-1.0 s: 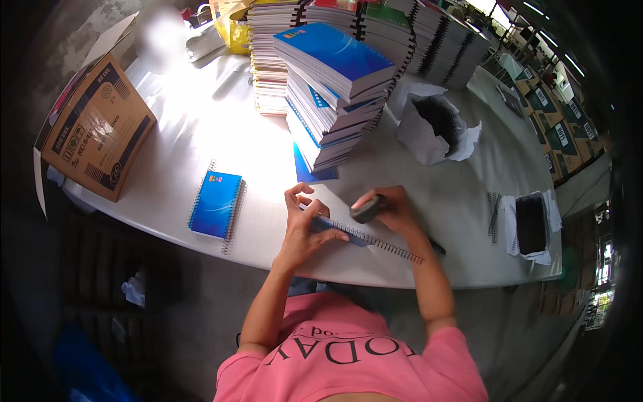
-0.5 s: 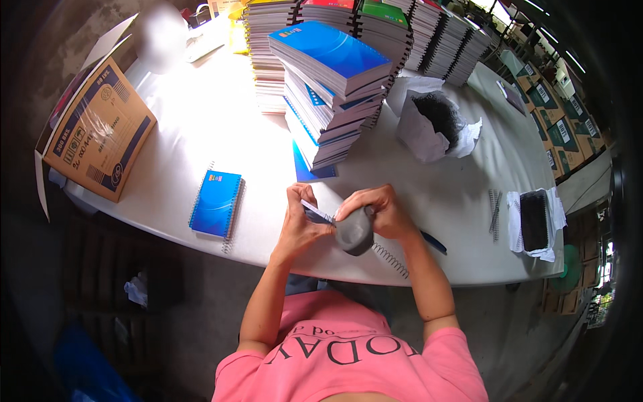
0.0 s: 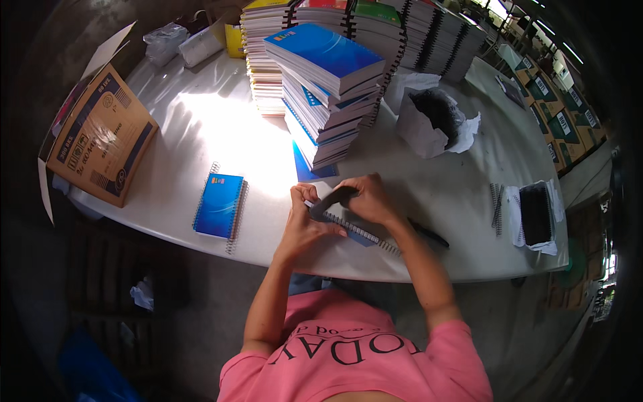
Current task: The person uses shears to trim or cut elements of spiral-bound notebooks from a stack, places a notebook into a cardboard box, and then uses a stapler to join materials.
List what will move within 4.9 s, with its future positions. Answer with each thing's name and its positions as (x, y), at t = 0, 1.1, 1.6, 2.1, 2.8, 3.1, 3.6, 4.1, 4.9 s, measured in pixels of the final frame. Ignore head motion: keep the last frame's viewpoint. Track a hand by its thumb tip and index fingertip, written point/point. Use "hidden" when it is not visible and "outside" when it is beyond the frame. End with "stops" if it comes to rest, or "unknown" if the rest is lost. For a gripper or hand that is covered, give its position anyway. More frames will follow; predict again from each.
blue spiral notebook: (347, 229) (327, 213) (331, 201) (301, 227) (224, 207) (217, 209) stops
blue notebook: (323, 52) (323, 52) (323, 52) (323, 52) (323, 52) (323, 52) (341, 42) (345, 216) (329, 223)
black rubber block: (333, 201) (370, 173) stops
blue-handled cutting pliers: (424, 232) (368, 248) (342, 264) (416, 242) stops
left hand: (347, 231)/(310, 196) (334, 217)/(293, 182) (330, 220)/(293, 195) (263, 222)/(259, 212) (207, 223)/(198, 213) (220, 238)/(200, 214) (216, 220)/(176, 195) (355, 224)/(354, 200) (362, 231)/(341, 221)
right hand: (345, 200)/(335, 194) (360, 260)/(361, 236) (352, 253)/(339, 233) (338, 229)/(362, 181) (229, 189)/(230, 172) (218, 190)/(215, 165) (365, 45)/(384, 37) (361, 227)/(367, 215) (475, 196)/(472, 170)

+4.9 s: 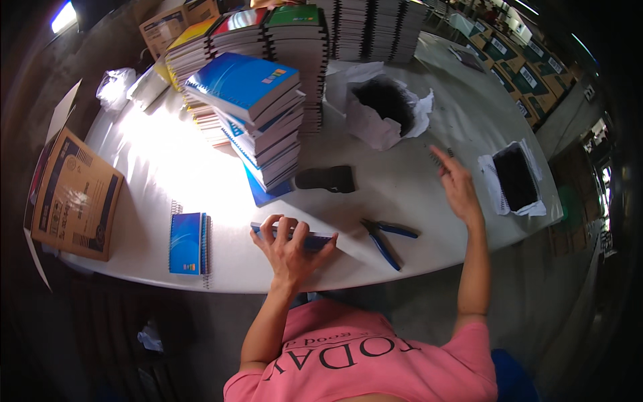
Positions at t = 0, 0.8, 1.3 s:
black spiral coil: (442, 158) (349, 233) (359, 228)
right hand: (443, 176)/(434, 149) (342, 231)/(334, 212) (341, 185)/(329, 170)

